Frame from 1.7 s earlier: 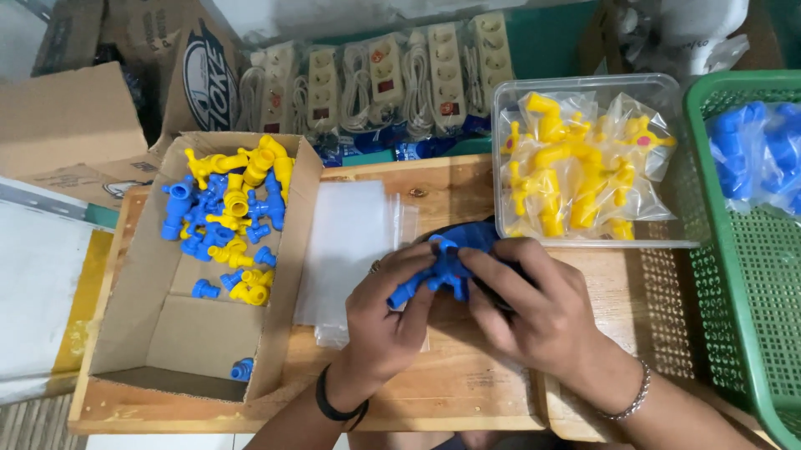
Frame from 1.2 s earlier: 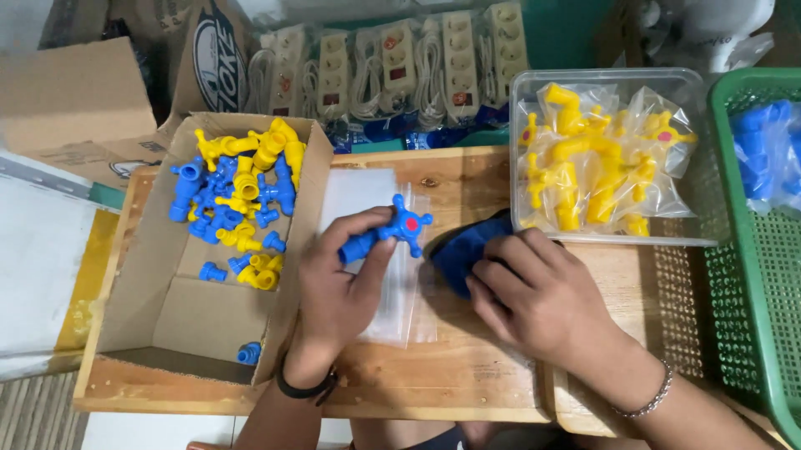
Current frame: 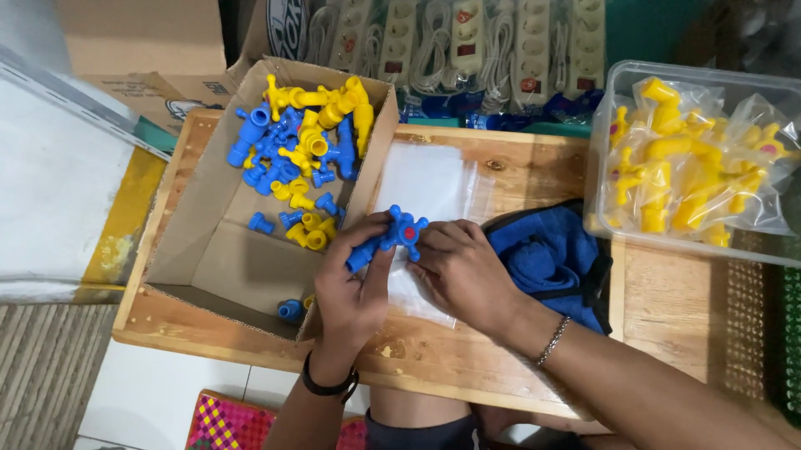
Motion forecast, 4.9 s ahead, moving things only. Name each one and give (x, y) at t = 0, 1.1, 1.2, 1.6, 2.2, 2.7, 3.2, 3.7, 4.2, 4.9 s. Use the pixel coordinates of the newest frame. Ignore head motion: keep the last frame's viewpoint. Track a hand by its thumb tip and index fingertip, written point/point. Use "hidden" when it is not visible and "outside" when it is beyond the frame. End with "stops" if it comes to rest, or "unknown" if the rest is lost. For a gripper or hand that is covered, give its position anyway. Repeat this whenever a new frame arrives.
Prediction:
blue plastic faucet with red-dot cross handle: (392, 239) (359, 251) (365, 251) (403, 245) (406, 240) (414, 258) (487, 241) (477, 211) (480, 196) (513, 184)
small clear plastic bag: (417, 260) (433, 225) (434, 222) (444, 234) (431, 251) (454, 232) (478, 202) (473, 221) (473, 209) (484, 161)
left hand: (386, 242)/(383, 228) (354, 256)/(343, 246) (362, 253)/(349, 246) (392, 247)/(390, 243) (400, 246)/(393, 234) (417, 271)/(397, 235) (492, 260)/(478, 227) (460, 228)/(449, 194) (430, 221)/(443, 222) (472, 247)/(471, 231)
right hand: (408, 267)/(412, 266) (468, 199)/(454, 222) (469, 196)/(454, 220) (427, 256)/(426, 209) (412, 285)/(432, 188) (453, 219)/(453, 222) (508, 199)/(495, 171) (492, 228)/(492, 200) (509, 203)/(506, 181) (544, 194)/(547, 174)

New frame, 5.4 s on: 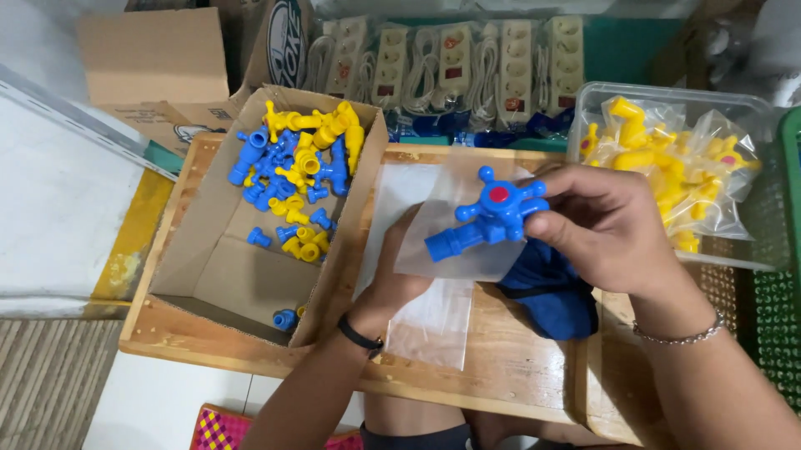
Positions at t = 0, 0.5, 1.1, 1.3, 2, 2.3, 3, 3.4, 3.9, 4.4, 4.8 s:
blue plastic faucet with red-dot cross handle: (492, 219) (482, 220) (485, 238) (506, 210) (527, 199) (536, 208) (528, 206) (541, 199) (521, 214) (516, 215) (523, 208)
small clear plastic bag: (461, 225) (476, 208) (478, 224) (467, 204) (474, 227) (460, 227) (459, 227) (466, 235) (457, 234) (457, 219) (458, 211)
left hand: (454, 241)/(452, 211) (445, 199)/(476, 189) (460, 207)/(471, 212) (447, 207)/(459, 201) (451, 218)/(455, 214) (449, 216)/(449, 221) (453, 220)/(449, 211) (460, 227)/(446, 232) (457, 229)/(451, 218) (446, 218)/(451, 219) (442, 216)/(451, 201)
right hand: (529, 225)/(522, 206) (516, 227)/(509, 204) (520, 244)/(509, 224) (541, 223)/(531, 194) (558, 216)/(558, 205) (573, 221)/(575, 203) (563, 223)/(567, 200) (575, 214)/(576, 201) (557, 228)/(556, 208) (549, 230)/(549, 208) (557, 220)/(560, 211)

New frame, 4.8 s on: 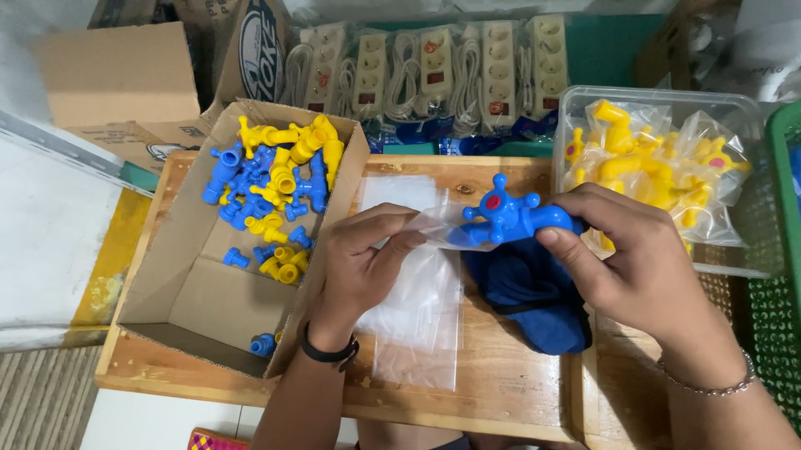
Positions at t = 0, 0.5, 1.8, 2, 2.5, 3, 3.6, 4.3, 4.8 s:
blue plastic faucet with red-dot cross handle: (508, 222) (488, 240) (465, 263) (466, 256) (475, 240) (469, 243) (470, 238) (454, 246) (457, 245)
small clear plastic bag: (441, 229) (442, 236) (445, 265) (445, 254) (433, 234) (439, 226) (455, 223) (450, 232) (455, 246)
left hand: (423, 235)/(433, 218) (431, 238)/(440, 222) (431, 234)/(464, 234) (433, 228)/(458, 205) (465, 254)/(436, 232) (432, 233)/(433, 231) (431, 236)/(434, 229) (422, 220)/(421, 221) (417, 221)/(418, 223)
right hand: (543, 234)/(546, 224) (531, 253)/(522, 226) (473, 277)/(493, 269) (472, 272)/(494, 265) (480, 258)/(505, 252) (471, 270)/(484, 256) (473, 270)/(497, 279) (481, 260)/(473, 242) (497, 261)/(486, 252)

